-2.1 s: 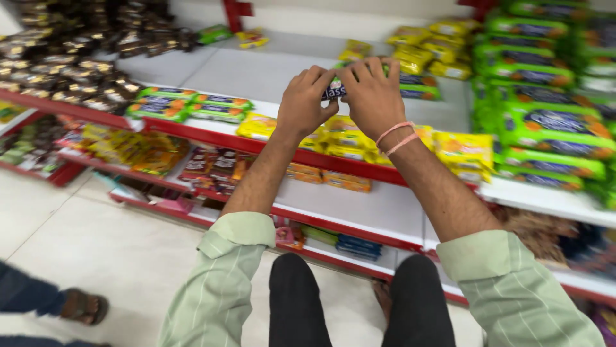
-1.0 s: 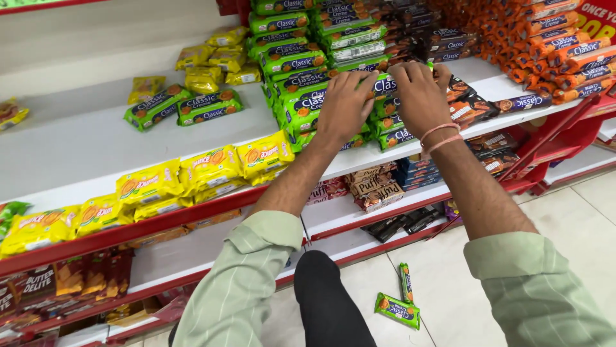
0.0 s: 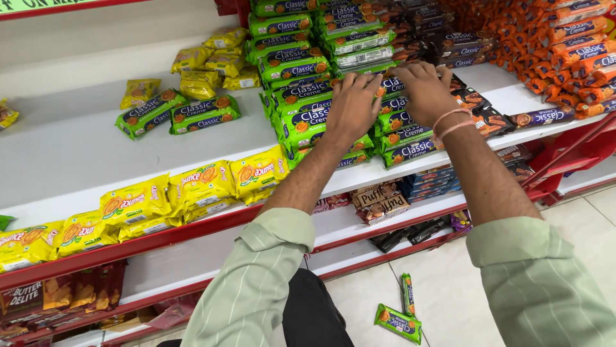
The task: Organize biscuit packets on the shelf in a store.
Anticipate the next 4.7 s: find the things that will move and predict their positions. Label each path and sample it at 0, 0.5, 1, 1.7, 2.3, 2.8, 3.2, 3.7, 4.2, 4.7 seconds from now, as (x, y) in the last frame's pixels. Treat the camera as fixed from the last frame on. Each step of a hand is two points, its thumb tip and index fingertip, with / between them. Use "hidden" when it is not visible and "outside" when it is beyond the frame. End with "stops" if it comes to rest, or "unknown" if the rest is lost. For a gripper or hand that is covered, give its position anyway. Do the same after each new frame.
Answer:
yellow Bounce biscuit packet: (135, 200) (135, 200) (135, 200) (135, 200) (135, 200) (135, 200) (135, 200) (135, 200) (146, 192) (124, 165)
yellow Bounce biscuit packet: (202, 184) (202, 184) (202, 184) (202, 184) (202, 184) (202, 184) (202, 184) (202, 184) (197, 178) (174, 149)
left hand: (379, 101)/(378, 75) (355, 102)/(356, 73) (229, 121)/(213, 82) (19, 253)/outside (33, 269)/(12, 240) (51, 259)/(20, 238) (59, 261)/(23, 240) (65, 256)/(23, 235) (155, 205)/(134, 170) (154, 180)/(135, 152)
right hand: (408, 97)/(392, 71) (370, 97)/(360, 64) (238, 117)/(225, 80) (35, 247)/outside (73, 262)/(47, 236) (70, 256)/(60, 243) (70, 259)/(61, 247) (81, 253)/(66, 239) (207, 205)/(177, 163) (195, 168)/(167, 132)

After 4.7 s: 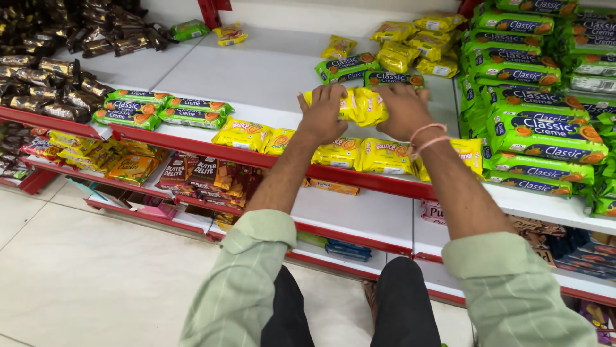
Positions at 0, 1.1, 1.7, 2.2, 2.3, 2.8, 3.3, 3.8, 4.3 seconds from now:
yellow Bounce biscuit packet: (329, 103) (330, 121) stops
yellow Bounce biscuit packet: (374, 106) (381, 124) (383, 126) (386, 131) stops
yellow Bounce biscuit packet: (460, 156) (460, 156) (460, 156) (460, 156) (460, 156) (448, 163) (444, 169) (444, 164) (446, 119)
left hand: (341, 125)/(342, 96) (350, 129)/(340, 116) (351, 125)/(342, 120) (373, 126)/(365, 113) (404, 133)/(399, 115) (438, 175)/(449, 139) (427, 178)/(442, 153) (426, 171)/(440, 152) (437, 141)/(450, 113)
right hand: (378, 130)/(374, 89) (357, 134)/(367, 121) (359, 130)/(369, 115) (425, 164)/(435, 120) (436, 186)/(445, 137) (448, 183)/(451, 146) (434, 187)/(445, 154) (438, 181)/(448, 157) (453, 139)/(454, 119)

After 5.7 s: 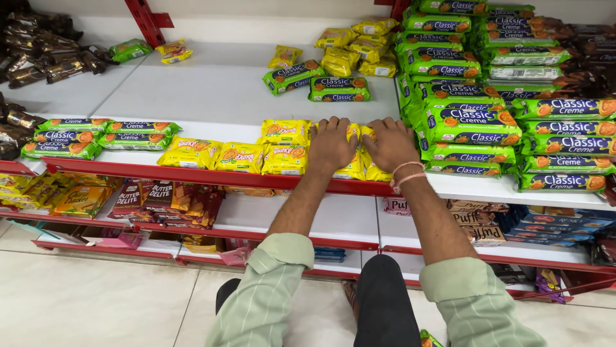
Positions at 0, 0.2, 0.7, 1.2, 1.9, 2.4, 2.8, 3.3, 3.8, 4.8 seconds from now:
left hand: (355, 137)/(346, 122) (355, 139)/(346, 123) (354, 140)/(344, 125) (321, 133)/(310, 112) (251, 141)/(246, 131) (250, 140)/(247, 144) (248, 141)/(245, 144) (247, 141)/(245, 144) (249, 142)/(245, 135) (137, 150)/(136, 142)
right hand: (365, 139)/(371, 127) (365, 139)/(370, 127) (365, 141)/(369, 127) (350, 133)/(356, 116) (260, 137)/(269, 114) (261, 138)/(267, 122) (260, 138)/(265, 120) (259, 138)/(264, 120) (261, 139)/(265, 122) (151, 148)/(142, 128)

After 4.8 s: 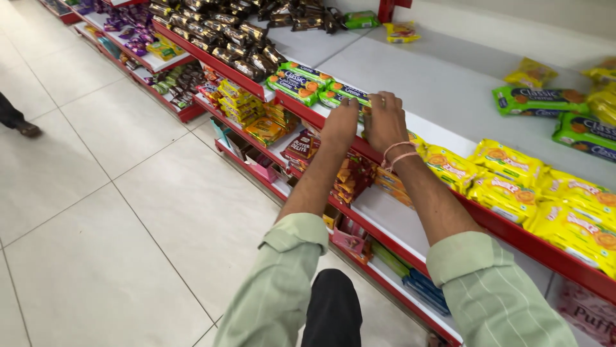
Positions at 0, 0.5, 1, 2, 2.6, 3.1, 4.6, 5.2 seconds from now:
green Classic Creme biscuit packet: (354, 94) (357, 95) (358, 101) (351, 102) (353, 99) (362, 94) outside outside
left hand: (352, 113)/(353, 106) (360, 109)/(361, 96) (359, 115)/(366, 93) (353, 119)/(348, 108) (352, 120)/(349, 108) (354, 111)/(358, 75) outside (602, 226)/outside
right hand: (367, 117)/(370, 96) (357, 125)/(371, 91) (359, 123)/(370, 103) (362, 119)/(356, 104) (361, 112)/(364, 97) (375, 106)/(377, 91) outside outside

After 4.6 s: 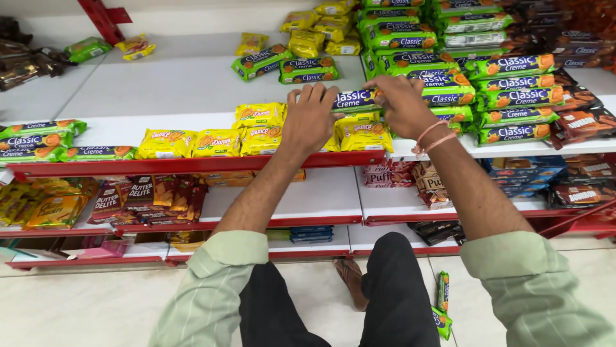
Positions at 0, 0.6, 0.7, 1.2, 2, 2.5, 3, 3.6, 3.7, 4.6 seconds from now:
green Classic Creme biscuit packet: (352, 98) (346, 113) (343, 112) (339, 113) (330, 110) stops
green Classic Creme biscuit packet: (99, 153) (99, 153) (99, 153) (99, 153) (99, 153) (99, 153) (99, 153) (99, 153) (99, 153) (125, 148)
left hand: (343, 117)/(336, 91) (335, 128)/(333, 103) (334, 126)/(332, 101) (335, 125)/(324, 100) (331, 122)/(322, 99) (291, 118)/(286, 95) (180, 136)/(171, 114) (120, 166)/(114, 142) (119, 164)/(114, 143) (121, 160)/(111, 137)
right hand: (382, 103)/(364, 91) (371, 126)/(359, 105) (360, 124)/(352, 103) (345, 127)/(347, 104) (336, 126)/(337, 102) (300, 126)/(288, 103) (202, 148)/(181, 125) (133, 170)/(114, 140) (133, 172)/(116, 147) (121, 168)/(113, 137)

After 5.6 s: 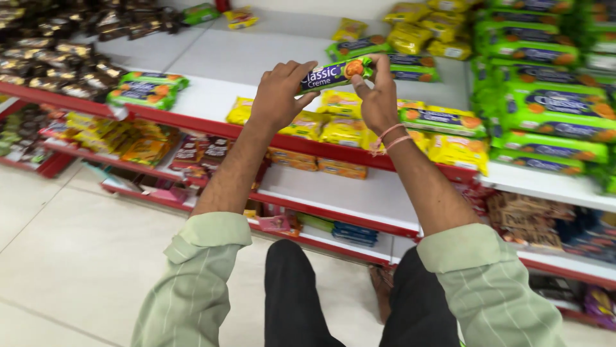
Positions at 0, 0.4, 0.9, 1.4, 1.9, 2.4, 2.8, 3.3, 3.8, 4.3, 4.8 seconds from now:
yellow Bounce biscuit packet: (341, 102) (341, 102) (341, 102) (341, 102) (341, 102) (341, 102) (341, 102) (341, 102) (345, 104) (339, 103) (301, 91)
green Classic Creme biscuit packet: (332, 74) (438, 86) (437, 92) (431, 105) (434, 106) (434, 106) (434, 105) (427, 107) (435, 108) stops
left hand: (317, 98)/(315, 65) (422, 104)/(430, 67) (424, 101)/(436, 78) (424, 108)/(433, 98) (430, 111)/(433, 99) (432, 109)/(430, 98) (431, 108)/(429, 99) (424, 104)/(420, 95) (335, 105)/(339, 95) (333, 115)/(337, 97) (293, 101)/(295, 84)
right hand: (354, 76)/(363, 59) (466, 90)/(479, 75) (461, 108)/(477, 76) (436, 113)/(443, 97) (437, 114)/(443, 97) (440, 113)/(443, 97) (439, 112)/(443, 97) (434, 114)/(438, 100) (364, 109)/(355, 98) (346, 117)/(350, 103) (305, 107)/(307, 86)

